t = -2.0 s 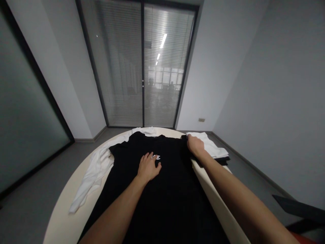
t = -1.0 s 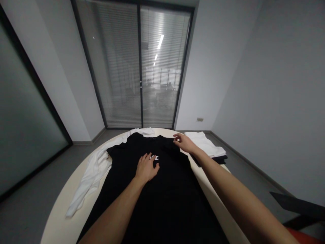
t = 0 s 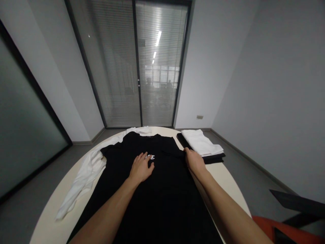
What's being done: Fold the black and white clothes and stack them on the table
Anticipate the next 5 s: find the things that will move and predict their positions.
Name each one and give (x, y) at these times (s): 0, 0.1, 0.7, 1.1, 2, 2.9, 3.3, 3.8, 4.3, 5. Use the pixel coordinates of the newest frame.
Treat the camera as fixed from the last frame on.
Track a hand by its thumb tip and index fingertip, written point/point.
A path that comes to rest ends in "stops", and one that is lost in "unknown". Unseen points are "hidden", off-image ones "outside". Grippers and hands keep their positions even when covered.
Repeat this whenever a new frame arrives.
right hand: (188, 154)/(184, 153) (189, 155)/(185, 153) (182, 154)/(178, 148) (182, 153)/(179, 146) (176, 154)/(173, 147) (187, 156)/(181, 146) (186, 155)/(182, 151) (188, 156)/(182, 157) (190, 159)/(185, 157) (184, 156)/(184, 152)

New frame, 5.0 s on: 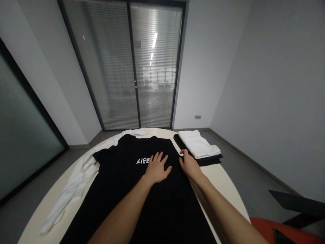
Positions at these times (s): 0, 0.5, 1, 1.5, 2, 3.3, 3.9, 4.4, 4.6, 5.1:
black printed T-shirt: (139, 189) (139, 189) (140, 189) (139, 189) (139, 189) (136, 190) (134, 191) (134, 194) (132, 197) (130, 198)
left hand: (171, 167)/(168, 156) (171, 167)/(168, 156) (166, 156)/(166, 151) (166, 157)/(166, 148) (161, 157)/(165, 153) (159, 154)/(157, 147) (156, 155)/(156, 149) (164, 170)/(166, 170) (164, 237)/(170, 232) outside
right hand: (180, 158)/(180, 154) (179, 158)/(177, 154) (172, 155)/(173, 154) (168, 166)/(170, 166) (169, 165)/(171, 163) (163, 186)/(169, 180) (165, 211)/(160, 203) (160, 176)/(155, 174) (160, 174)/(150, 171) (157, 170)/(153, 171)

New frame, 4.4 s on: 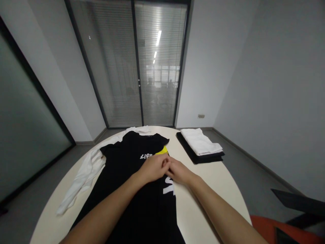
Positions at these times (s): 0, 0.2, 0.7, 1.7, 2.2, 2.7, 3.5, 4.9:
left hand: (167, 164)/(168, 165) (166, 223)/(172, 219) outside outside unknown
right hand: (163, 170)/(158, 168) (163, 168)/(153, 165) (160, 165)/(156, 166) (163, 159)/(160, 157) (170, 162)/(167, 158) (162, 165)/(158, 162) (172, 145)/(170, 141) (161, 137)/(165, 136)

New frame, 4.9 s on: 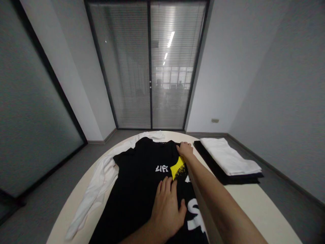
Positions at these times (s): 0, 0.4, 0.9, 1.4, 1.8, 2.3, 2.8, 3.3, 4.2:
black printed T-shirt: (151, 195) (151, 194) (157, 194) (160, 194) (162, 199) (164, 208) (166, 211) (166, 210) (167, 216)
left hand: (182, 200)/(177, 182) (189, 206)/(193, 192) (221, 236)/(218, 209) outside outside outside (197, 227)/(196, 203) (198, 232)/(204, 211) outside
right hand: (177, 145)/(181, 145) (180, 146)/(180, 142) (189, 142)/(186, 141) (184, 147)/(185, 143) (187, 154)/(186, 151) (194, 169)/(192, 164) (185, 174)/(184, 173) (190, 174)/(184, 172) (187, 176)/(182, 173)

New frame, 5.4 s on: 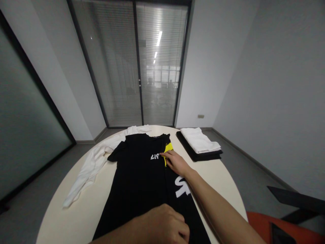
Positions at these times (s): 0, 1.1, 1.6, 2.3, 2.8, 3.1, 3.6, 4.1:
black printed T-shirt: (149, 184) (149, 185) (149, 184) (149, 178) stops
right hand: (166, 160)/(159, 154) (165, 161)/(159, 153) (166, 158)/(160, 153) (169, 134)/(167, 133) (163, 133)/(163, 134) (166, 135)/(166, 133) (168, 138)/(168, 136) (170, 142)/(167, 138)

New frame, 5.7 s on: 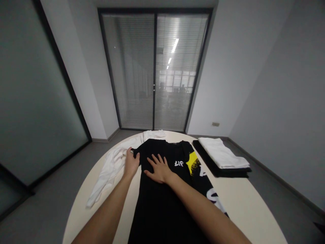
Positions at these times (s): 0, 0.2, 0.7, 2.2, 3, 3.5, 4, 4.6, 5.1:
black printed T-shirt: (172, 189) (171, 189) (171, 189) (171, 189) (172, 185) (172, 185) (171, 188) (178, 190) (180, 192)
left hand: (137, 153)/(134, 147) (138, 153)/(141, 145) (153, 162)/(157, 151) (146, 164)/(145, 164) (146, 162)/(144, 164) (146, 162)/(145, 164) (149, 161)/(147, 161) (164, 169)/(162, 166) (164, 190)/(170, 191)
right hand: (143, 172)/(147, 158) (144, 172)/(148, 157) (158, 152)/(164, 143) (161, 160)/(161, 156) (154, 141)/(154, 142) (155, 143)/(154, 138) (156, 156)/(154, 152) (159, 159)/(161, 153) (164, 163)/(166, 154)

